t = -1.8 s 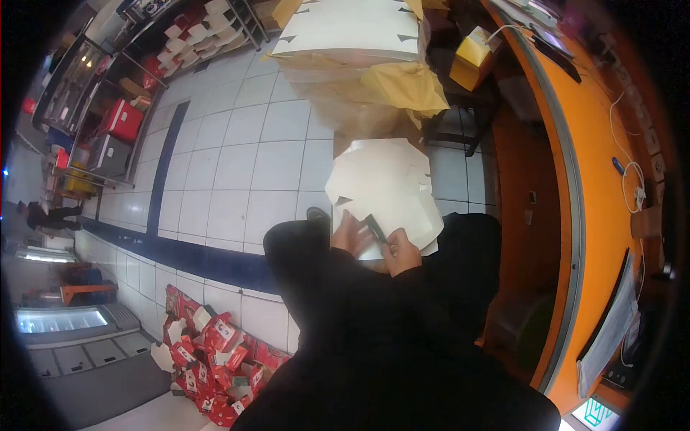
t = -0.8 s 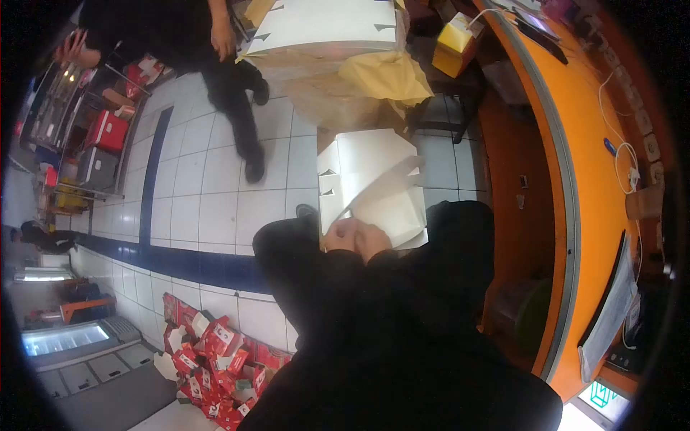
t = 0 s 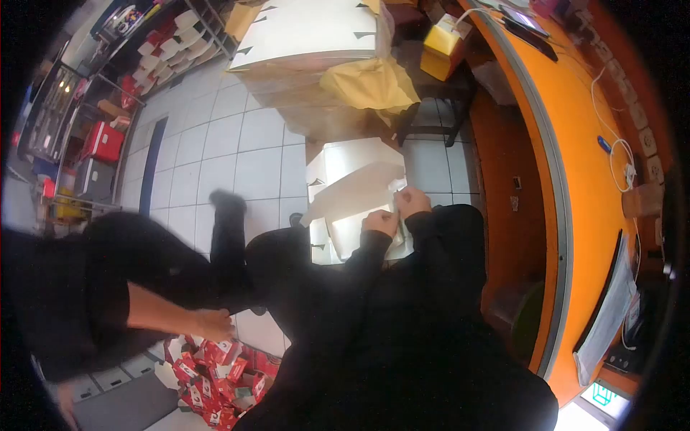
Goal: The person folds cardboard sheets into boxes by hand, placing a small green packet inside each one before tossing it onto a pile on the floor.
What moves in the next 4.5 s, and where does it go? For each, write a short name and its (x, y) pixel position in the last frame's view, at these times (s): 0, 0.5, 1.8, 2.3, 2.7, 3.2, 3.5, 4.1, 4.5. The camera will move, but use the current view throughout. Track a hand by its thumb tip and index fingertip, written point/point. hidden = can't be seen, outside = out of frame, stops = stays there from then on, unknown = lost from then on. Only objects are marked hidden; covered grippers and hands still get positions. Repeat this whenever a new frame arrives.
white cardboard box blank with green flaps: (351, 155) (351, 155) (351, 155) (350, 206) (354, 200) stops
left hand: (401, 207)/(395, 213) (380, 199)/(386, 204) (206, 376)/(195, 373) (314, 232)/(300, 224) (329, 231)/(311, 224) (357, 250)/(335, 222) (368, 223)/(348, 205) (377, 206)/(379, 208) (389, 222)/(386, 215)
right hand: (397, 190)/(402, 193) (389, 204)/(393, 204) (405, 221)/(417, 208) (406, 218)/(416, 213) (415, 205)/(419, 203) (380, 237)/(386, 216) (389, 234)/(388, 215) (399, 236)/(406, 230) (393, 226)/(398, 224)

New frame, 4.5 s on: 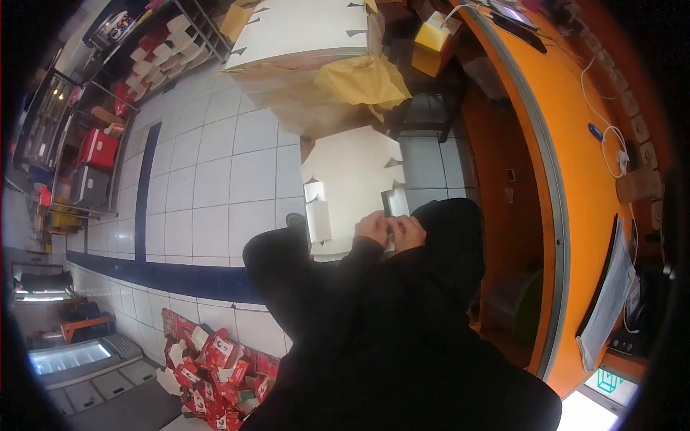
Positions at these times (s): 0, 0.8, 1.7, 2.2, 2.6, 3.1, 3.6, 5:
white cardboard box blank with green flaps: (353, 192) (344, 207) (351, 192) (358, 198) (369, 200) (359, 206) (354, 207) (194, 283)
left hand: (385, 216)/(383, 210) (327, 223)/(332, 221) (349, 218)/(338, 213) (320, 204)/(324, 207) (340, 216)/(341, 219) (328, 222)/(323, 225) (396, 212)/(383, 213) (201, 328)/(200, 336)
right hand: (390, 219)/(395, 217) (401, 218)/(403, 214) (359, 245)/(364, 244) (359, 242)/(362, 234) (356, 237)/(358, 229) (350, 226)/(352, 209) (396, 183)/(401, 185) (408, 198)/(410, 197)

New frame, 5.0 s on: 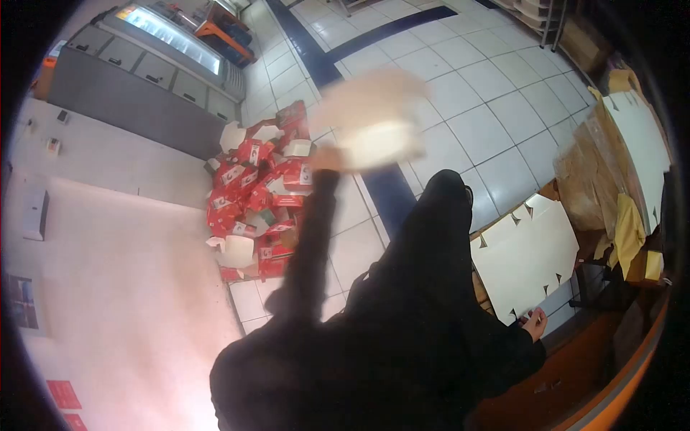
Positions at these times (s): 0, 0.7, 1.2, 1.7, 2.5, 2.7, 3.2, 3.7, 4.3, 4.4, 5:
white cardboard box blank with green flaps: (372, 127) (251, 203) stops
left hand: (340, 157)/(328, 158) (497, 236)/(491, 224) (499, 245)/(499, 223) (498, 249)/(499, 224) (505, 242)/(501, 225) (504, 251)/(510, 236) (526, 275)/(530, 261) (531, 286)/(529, 288) (521, 299)/(531, 292) (524, 279)/(534, 270) (518, 256)/(513, 254)
right hand: (538, 305)/(538, 306) (522, 303)/(533, 306) (533, 306)/(534, 310) (528, 302)/(542, 305) (539, 306)/(540, 306) (533, 299)/(541, 299) (517, 296)/(530, 290) (517, 314)/(522, 315) (532, 303)/(534, 305) (529, 304)/(532, 307) (532, 309)/(537, 307)

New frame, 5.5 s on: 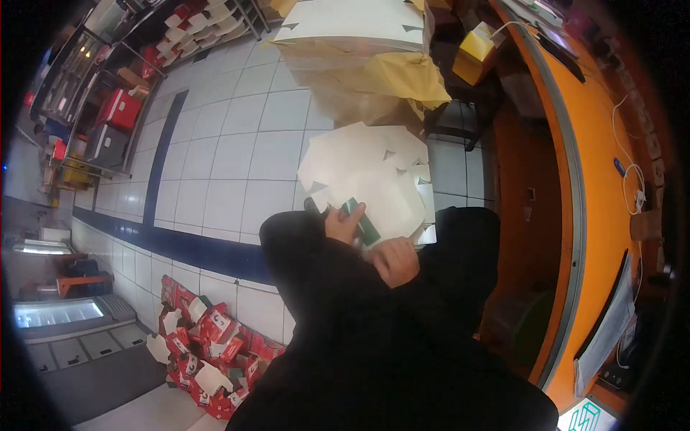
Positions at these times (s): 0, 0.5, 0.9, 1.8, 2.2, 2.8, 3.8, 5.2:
white cardboard box blank with green flaps: (364, 189) (368, 190) (381, 192) (392, 202) (384, 203) (379, 202) (373, 218) (168, 390)
left hand: (361, 204)/(356, 201) (367, 207)/(361, 204) (375, 212)/(368, 205) (366, 219)/(363, 220) (354, 209)/(348, 210) (418, 207)/(409, 211) (351, 252)/(348, 245) (210, 351)/(197, 346)
right hand: (371, 256)/(375, 247) (388, 239)/(395, 240) (385, 234)/(391, 233) (372, 226)/(375, 222) (407, 198)/(413, 185) (420, 186)/(424, 188) (406, 242)/(409, 234) (424, 215)/(441, 196)

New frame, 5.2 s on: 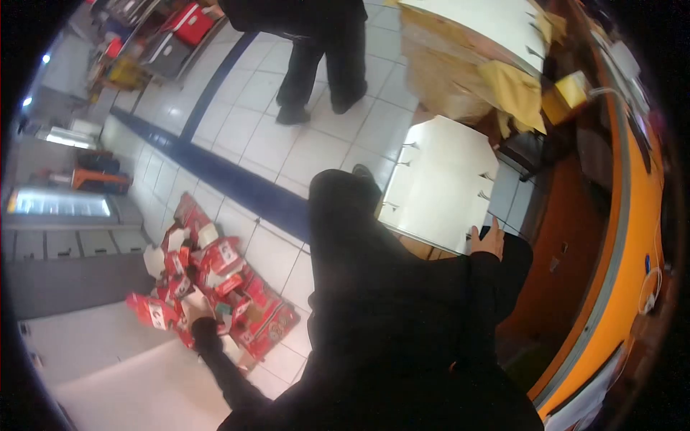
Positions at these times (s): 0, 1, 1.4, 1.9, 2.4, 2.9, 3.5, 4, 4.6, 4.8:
left hand: (214, 283)/(202, 274) (407, 201)/(394, 180) (410, 198)/(399, 175) (430, 212)/(430, 190) (457, 198)/(457, 204) (465, 218)/(467, 213) (398, 183)/(394, 184) (420, 197)/(414, 196) (433, 198)/(428, 199) (435, 200)/(427, 199)
right hand: (476, 226)/(496, 214) (478, 225)/(488, 219) (482, 219)/(486, 214) (458, 228)/(465, 213) (468, 238)/(480, 232) (468, 229)/(471, 224) (473, 226)/(474, 224) (473, 226)/(485, 219) (437, 235)/(444, 238) (442, 235)/(448, 240)

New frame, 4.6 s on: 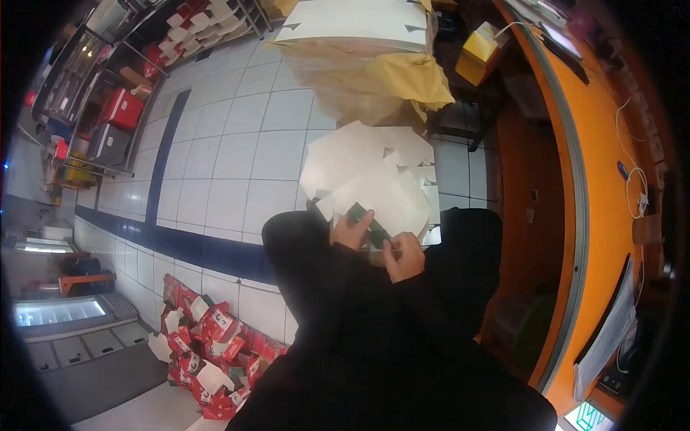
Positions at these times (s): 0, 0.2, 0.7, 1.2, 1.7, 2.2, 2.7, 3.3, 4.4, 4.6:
white cardboard box blank with green flaps: (368, 189) (370, 185) (382, 190) (393, 198) (402, 214) (387, 196) (380, 199) (368, 212) (192, 380) (192, 380)
left hand: (370, 210)/(368, 212) (372, 210)/(367, 212) (369, 210)/(368, 207) (355, 199)/(351, 203) (370, 220)/(365, 219) (353, 207)/(346, 207) (401, 206)/(397, 214) (373, 229)/(368, 219) (235, 284)/(221, 280) (319, 218)/(306, 209)
right hand: (384, 243)/(392, 242) (389, 240)/(397, 243) (384, 240)/(389, 231) (374, 236)/(376, 227) (369, 225)/(371, 215) (434, 178)/(441, 171) (409, 193)/(413, 194) (404, 233)/(406, 221) (418, 225)/(432, 209) (420, 223)/(434, 209)

